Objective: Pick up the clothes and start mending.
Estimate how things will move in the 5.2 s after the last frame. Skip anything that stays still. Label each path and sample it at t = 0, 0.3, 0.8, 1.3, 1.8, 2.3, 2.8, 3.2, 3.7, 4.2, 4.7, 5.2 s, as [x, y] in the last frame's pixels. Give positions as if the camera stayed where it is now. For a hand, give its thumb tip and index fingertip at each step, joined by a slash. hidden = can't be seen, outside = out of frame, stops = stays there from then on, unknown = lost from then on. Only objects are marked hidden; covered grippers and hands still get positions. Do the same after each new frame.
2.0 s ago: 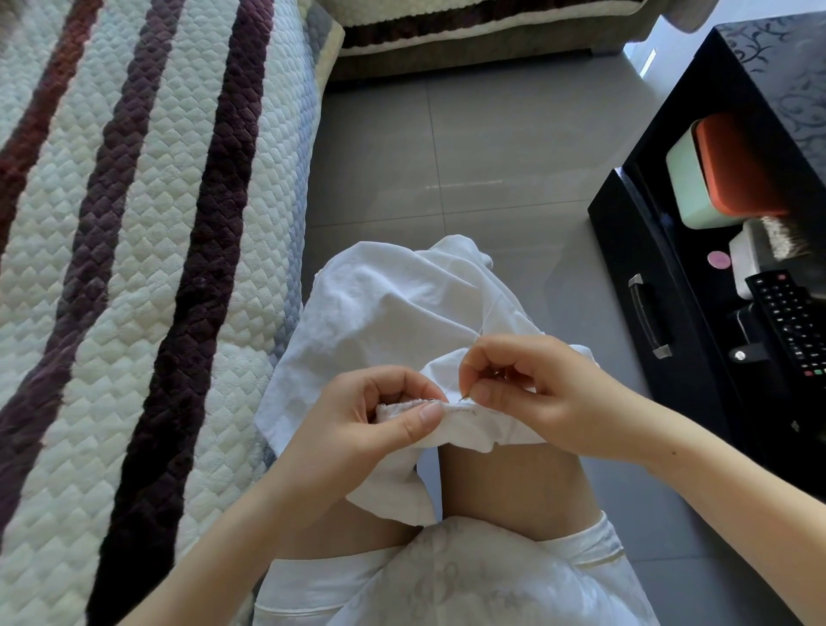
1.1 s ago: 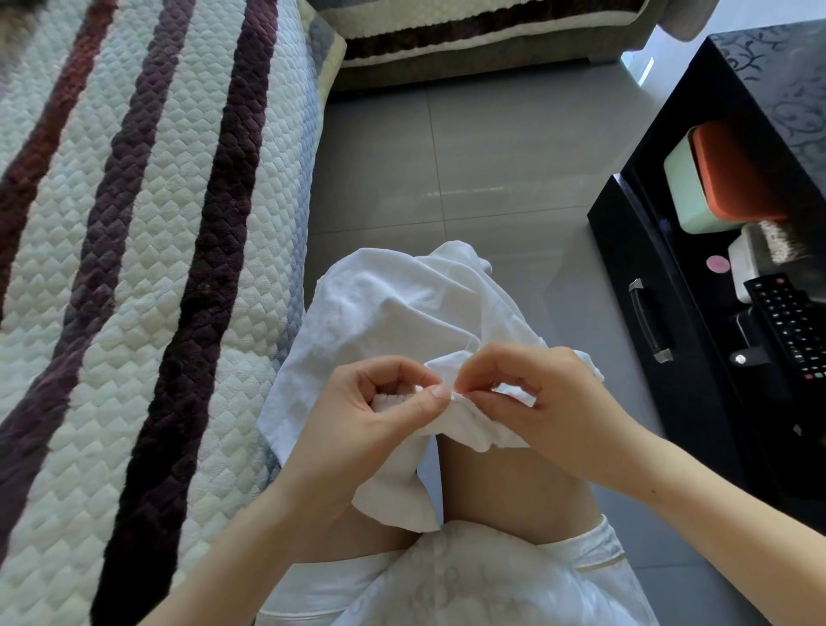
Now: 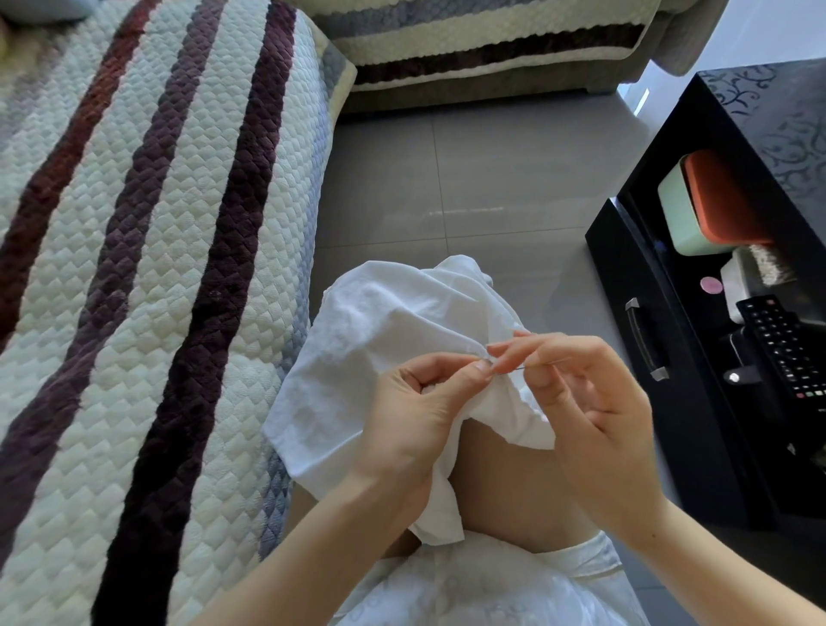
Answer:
white garment: [407, 343] [416, 342] [424, 333] [429, 334] [425, 340] [422, 346] [419, 344] [422, 350] [423, 351] [423, 350] [424, 361] [416, 357]
sewing needle with white thread: [512, 370] [494, 353] [470, 330] [482, 358] [530, 278] [592, 229] [561, 261] [538, 286] [511, 315] [666, 187] [688, 163] [468, 400]
left hand: [496, 363]/[499, 366] [480, 365]/[483, 367] [474, 357]/[475, 364] [472, 367]/[468, 378] [467, 368]/[464, 381] [445, 376]/[447, 385] [447, 374]/[447, 384] [473, 425]/[458, 415] [460, 433]/[454, 420] [461, 409]/[458, 421] [471, 438]/[468, 448] [455, 444]/[454, 438]
right hand: [540, 357]/[523, 362] [570, 306]/[558, 310] [492, 325]/[477, 337] [482, 354]/[480, 374] [521, 299]/[487, 323] [571, 245]/[552, 266] [485, 367]/[491, 376] [524, 283]/[520, 299] [489, 315]/[494, 231] [658, 192]/[643, 206] [660, 161]/[640, 160] [491, 392]/[481, 402]

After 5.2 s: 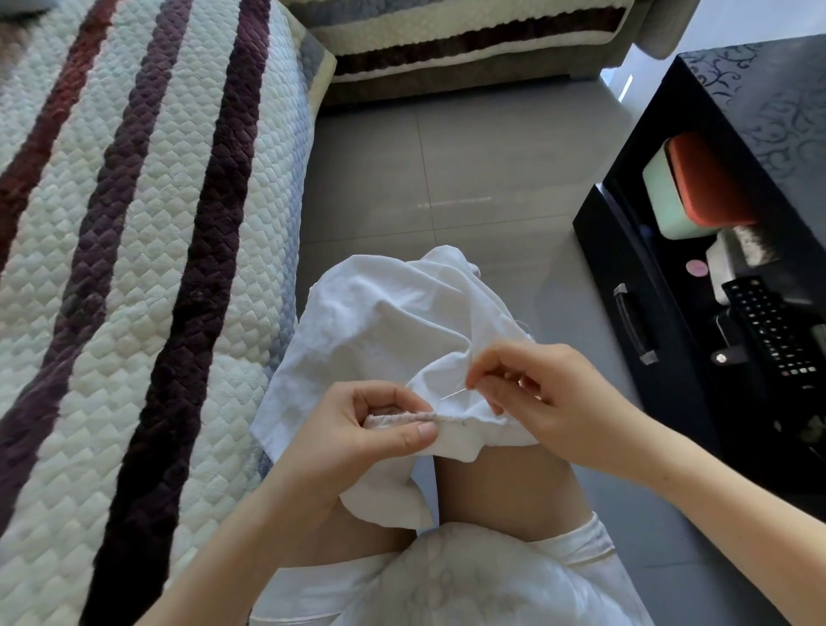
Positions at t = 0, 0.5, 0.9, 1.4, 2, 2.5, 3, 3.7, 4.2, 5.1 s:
sewing needle with white thread: [456, 392] [458, 397] [462, 400] [461, 405] [462, 404] [456, 399] [459, 400] [437, 428] [446, 399] [451, 388]
left hand: [443, 437]/[441, 432] [447, 423]/[443, 415] [446, 424]/[442, 412] [444, 421]/[451, 416] [448, 422]/[451, 418] [456, 416]/[462, 411] [457, 410]/[455, 417] [452, 398]/[451, 404] [442, 383]/[450, 391] [458, 386]/[449, 389]
right hand: [478, 383]/[468, 394] [476, 381]/[468, 393] [477, 385]/[468, 398] [465, 393]/[461, 406] [466, 394]/[467, 406] [459, 392]/[452, 399] [463, 392]/[455, 395] [444, 390]/[442, 393] [477, 397]/[469, 414] [453, 385]/[461, 398]

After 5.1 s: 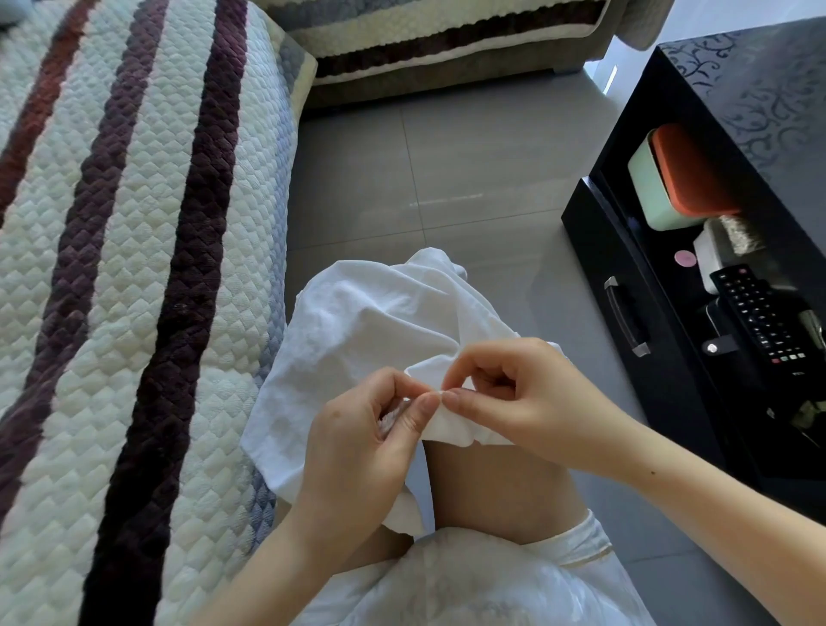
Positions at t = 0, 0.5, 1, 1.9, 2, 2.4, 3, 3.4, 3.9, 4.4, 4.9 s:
white garment: [392, 351] [389, 351] [384, 355] [388, 330] [388, 329] [389, 330] [403, 336] stops
sewing needle with white thread: [438, 394] [435, 399] [442, 404] [436, 368] [432, 370] [450, 350] [566, 159] [461, 400] [455, 399] [448, 399] [442, 398]
left hand: [443, 393]/[435, 395] [448, 405]/[438, 407] [455, 423]/[441, 429] [421, 381]/[405, 391] [421, 377]/[408, 386] [431, 372]/[419, 382] [423, 360]/[421, 378] [423, 356]/[420, 372] [467, 439]/[434, 388] [462, 441]/[423, 386] [442, 425]/[404, 385]
right hand: [440, 391]/[448, 404] [436, 389]/[438, 401] [441, 405]/[457, 422] [441, 364]/[438, 377] [439, 372]/[436, 383] [445, 359]/[435, 346] [549, 187]/[541, 198] [454, 410]/[458, 415] [474, 302]/[473, 311] [451, 291]/[461, 238] [455, 382]/[452, 401]

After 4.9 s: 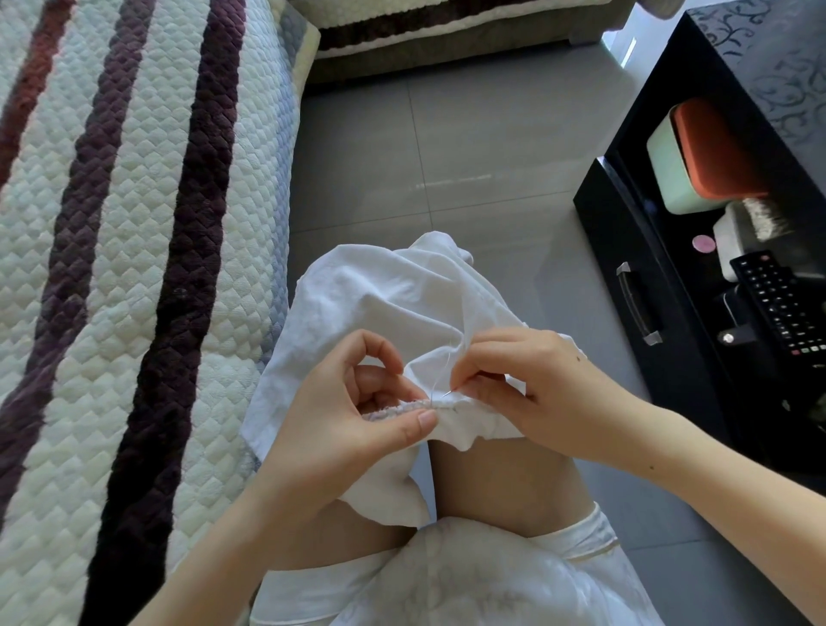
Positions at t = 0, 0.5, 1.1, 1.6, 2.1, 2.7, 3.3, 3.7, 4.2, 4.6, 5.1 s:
white garment: [405, 333] [406, 333] [404, 331] [403, 331] [403, 330] [402, 336] [409, 325] [406, 366] stops
sewing needle with white thread: [448, 392] [443, 396] [440, 400] [439, 392] [436, 370] [472, 395] [524, 357] [469, 340] [436, 348] [450, 345] [432, 336]
left hand: [447, 423]/[408, 379] [438, 415]/[402, 375] [445, 430]/[408, 375] [442, 415]/[416, 383] [462, 395]/[408, 365] [459, 391]/[417, 370] [449, 374]/[418, 335] [428, 338]/[417, 285] [423, 335]/[425, 293] [403, 330]/[416, 292] [419, 343]/[426, 306]
right hand: [462, 376]/[458, 395] [457, 392]/[451, 402] [448, 401]/[442, 411] [461, 378]/[443, 390] [446, 388]/[432, 378] [491, 382]/[488, 393] [532, 358]/[529, 363] [481, 342]/[474, 351] [452, 355]/[444, 358] [468, 347]/[457, 353] [451, 341]/[439, 344]

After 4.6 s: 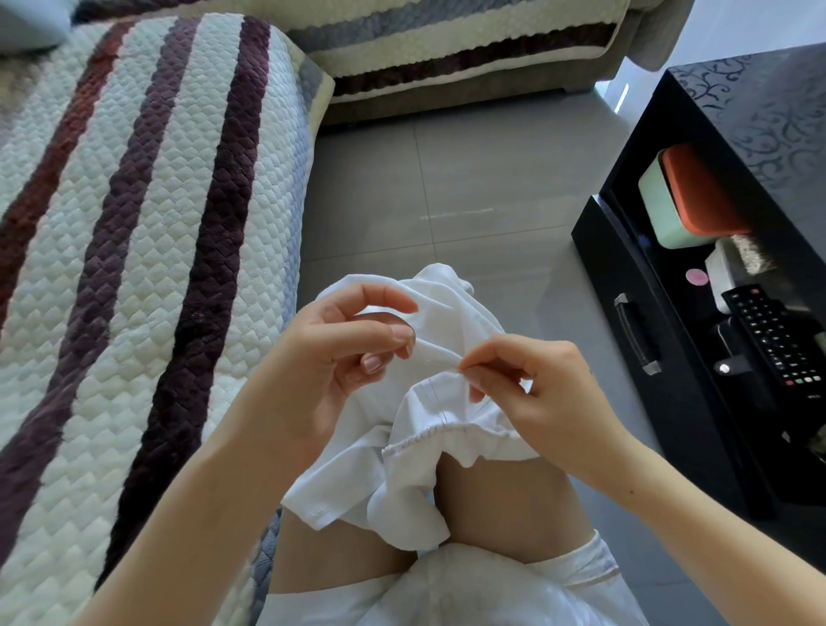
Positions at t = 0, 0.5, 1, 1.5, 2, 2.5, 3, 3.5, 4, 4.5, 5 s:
white garment: [413, 377] [413, 377] [413, 377] [413, 377] [405, 363] [400, 369] [397, 371] [397, 370] [406, 366] stops
sewing needle with white thread: [452, 368] [436, 358] [442, 354] [462, 310] [542, 285] [638, 192] [460, 413] [474, 356] [475, 415] [474, 420] [466, 421]
left hand: [410, 351]/[422, 318] [424, 364]/[430, 331] [407, 347]/[416, 313] [444, 366]/[438, 346] [470, 412]/[463, 419] [459, 431]/[456, 432] [463, 436]/[459, 442] [468, 439]/[466, 437] [463, 439]/[465, 435] [468, 439]/[467, 436] [463, 440]/[471, 442]
right hand: [469, 370]/[459, 376] [453, 363]/[442, 365] [461, 360]/[451, 367] [472, 330]/[446, 287] [537, 312]/[519, 314] [630, 202]/[628, 200] [457, 400]/[461, 413] [474, 364]/[456, 328] [483, 397]/[477, 411] [475, 405]/[479, 422] [469, 409]/[475, 424]

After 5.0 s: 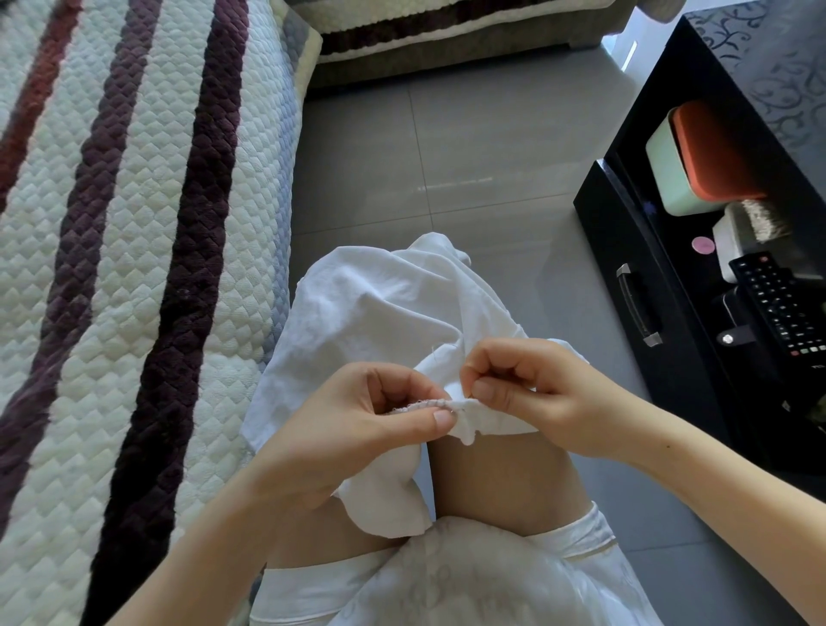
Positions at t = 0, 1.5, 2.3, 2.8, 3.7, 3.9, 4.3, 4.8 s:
white garment: [394, 341] [394, 340] [413, 368] [413, 368] [393, 343] stops
sewing needle with white thread: [462, 399] [464, 371] [482, 334] [440, 350] [576, 243] [608, 197] [638, 77] [511, 57]
left hand: [459, 419]/[467, 421] [453, 370]/[459, 368] [431, 335]/[428, 338] [437, 315]/[439, 317] [484, 408]/[465, 420] [473, 412]/[464, 427] [469, 421]/[463, 428] [472, 427]/[463, 434]
right hand: [466, 386]/[471, 402] [482, 358]/[473, 362] [489, 343]/[473, 335] [459, 349]/[442, 354] [545, 278]/[518, 291] [593, 221]/[581, 232] [616, 101]/[608, 116] [512, 127]/[498, 126]

